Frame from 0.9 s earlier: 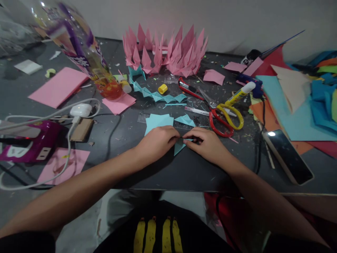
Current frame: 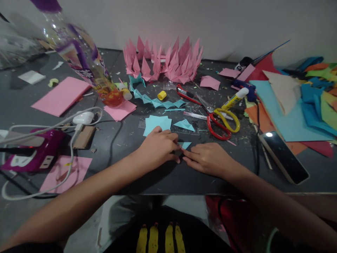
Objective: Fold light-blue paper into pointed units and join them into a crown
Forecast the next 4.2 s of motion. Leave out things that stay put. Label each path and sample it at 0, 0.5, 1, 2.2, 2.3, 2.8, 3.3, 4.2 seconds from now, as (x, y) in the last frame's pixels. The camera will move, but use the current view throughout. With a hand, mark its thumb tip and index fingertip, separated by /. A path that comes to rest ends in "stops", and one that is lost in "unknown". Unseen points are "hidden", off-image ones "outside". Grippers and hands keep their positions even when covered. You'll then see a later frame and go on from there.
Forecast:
light-blue folded paper unit: (184, 147) (183, 148) (185, 144) (187, 143) (187, 142) (192, 138) (190, 139) (183, 130)
left hand: (178, 160)/(178, 151) (176, 162)/(178, 151) (180, 150)/(183, 136) (188, 149)/(187, 155) (187, 148)/(189, 153) (187, 144)/(189, 143) (186, 145)/(188, 139) (178, 130)/(178, 126)
right hand: (185, 159)/(181, 152) (197, 142)/(191, 143) (190, 146)/(189, 146) (190, 147)/(187, 146) (191, 145)/(187, 145) (194, 142)/(192, 140) (195, 147)/(193, 134) (188, 129)/(188, 127)

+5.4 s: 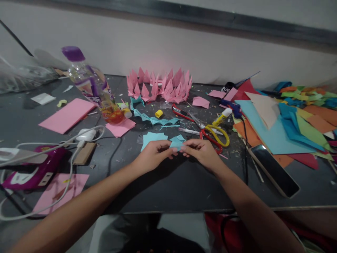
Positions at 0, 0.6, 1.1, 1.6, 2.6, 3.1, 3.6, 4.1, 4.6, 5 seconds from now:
light-blue folded paper unit: (176, 145) (177, 153) (177, 156) (176, 158) (174, 156) (175, 155) (175, 156) (175, 158) (175, 151) (186, 133)
light-blue paper square: (154, 138) (154, 138) (154, 138) (154, 138) (154, 138) (154, 138) (154, 138) (154, 138) (140, 128) (150, 136)
left hand: (178, 150)/(179, 154) (176, 152)/(173, 150) (172, 155)/(174, 154) (170, 156)/(172, 156) (168, 159)/(171, 161) (167, 162)/(167, 162) (164, 166)/(167, 166) (169, 160)/(174, 155) (157, 146)/(153, 126) (154, 142)/(151, 129)
right hand: (180, 149)/(180, 148) (178, 151)/(175, 145) (176, 154)/(172, 150) (176, 155)/(177, 156) (179, 162)/(175, 162) (178, 163)/(175, 164) (186, 167)/(174, 164) (179, 159)/(174, 158) (180, 154)/(179, 154) (188, 138)/(186, 136)

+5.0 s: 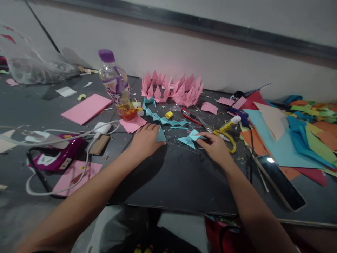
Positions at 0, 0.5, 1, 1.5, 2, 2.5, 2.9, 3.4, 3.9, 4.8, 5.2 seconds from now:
light-blue paper square: (160, 135) (166, 132) (180, 145) (179, 155) (180, 156) (181, 156) (182, 158) (186, 149) (187, 143) stops
light-blue paper square: (147, 126) (153, 135) stops
left hand: (163, 141)/(161, 128) (169, 136)/(172, 128) (173, 135)/(179, 131) (170, 150)/(177, 150) (171, 161)/(174, 159) (170, 162)/(174, 160) (171, 163)/(176, 160) (180, 150)/(182, 151) (182, 146)/(181, 152) stops
right hand: (196, 140)/(194, 138) (196, 137)/(196, 131) (186, 145)/(188, 145) (189, 153)/(183, 153) (192, 158)/(184, 161) (191, 161)/(184, 164) (186, 166)/(183, 159) (191, 149)/(187, 147) (195, 143)/(194, 140) stops

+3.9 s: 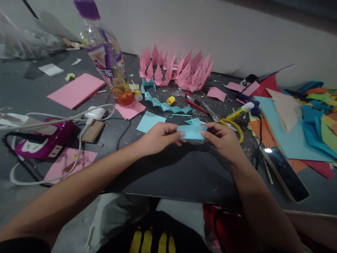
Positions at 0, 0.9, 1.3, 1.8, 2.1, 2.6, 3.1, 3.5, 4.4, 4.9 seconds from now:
light-blue paper square: (192, 132) (192, 132) (191, 133) (191, 134) (185, 143) (184, 150) (183, 151) (181, 153) (181, 151) (184, 144)
left hand: (185, 135)/(184, 142) (185, 136)/(185, 143) (185, 137)/(185, 143) (185, 138)/(182, 144) (181, 138)/(183, 135) (177, 148)/(179, 146) (177, 149)/(180, 149) (176, 156)/(181, 148) (179, 163)/(182, 143) (184, 150)/(182, 141)
right hand: (199, 133)/(199, 129) (201, 133)/(199, 130) (201, 133)/(199, 130) (199, 134)/(198, 132) (193, 140)/(190, 139) (191, 144)/(190, 145) (187, 145)/(187, 147) (185, 150)/(185, 152) (198, 161)/(194, 161) (217, 133)/(224, 126)

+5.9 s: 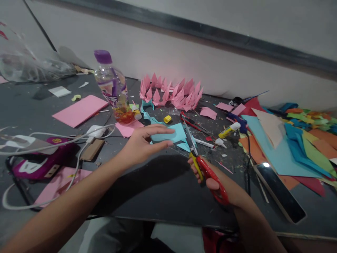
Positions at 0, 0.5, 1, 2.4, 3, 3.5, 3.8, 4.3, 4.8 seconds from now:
light-blue paper square: (170, 134) (169, 133) (169, 133) (176, 152) (178, 163) (177, 155) (177, 152) (179, 152) (180, 156)
red and yellow scissors: (196, 159) (195, 158) (196, 158) (211, 146) (212, 147) (213, 136) (204, 137) stops
left hand: (173, 143)/(174, 133) (173, 141)/(173, 131) (172, 142)/(173, 131) (177, 161)/(182, 153) (179, 172)/(187, 165) (179, 155)/(185, 148) (176, 143)/(183, 142) (176, 151)/(178, 140) (177, 151)/(178, 145)
right hand: (202, 158)/(187, 163) (197, 162)/(189, 168) (194, 171)/(190, 169) (198, 156)/(200, 154) (193, 159)/(201, 154) (207, 143)/(211, 138) (205, 141)/(208, 134) (180, 153)/(182, 149) (183, 153)/(181, 155)

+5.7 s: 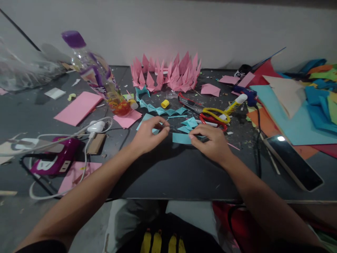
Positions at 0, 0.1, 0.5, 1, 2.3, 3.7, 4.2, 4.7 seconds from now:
light-blue paper square: (182, 138) (182, 140) (184, 138) (182, 129) (181, 150) (181, 154) stops
left hand: (169, 132)/(170, 130) (176, 137)/(178, 135) (181, 139)/(183, 140) (174, 129)/(175, 125) (174, 137)/(169, 142) (174, 153)/(176, 152) stops
right hand: (192, 136)/(189, 142) (189, 137)/(186, 142) (191, 136)/(189, 139) (187, 129)/(188, 134) (181, 139)/(189, 144) (188, 150)/(179, 149) stops

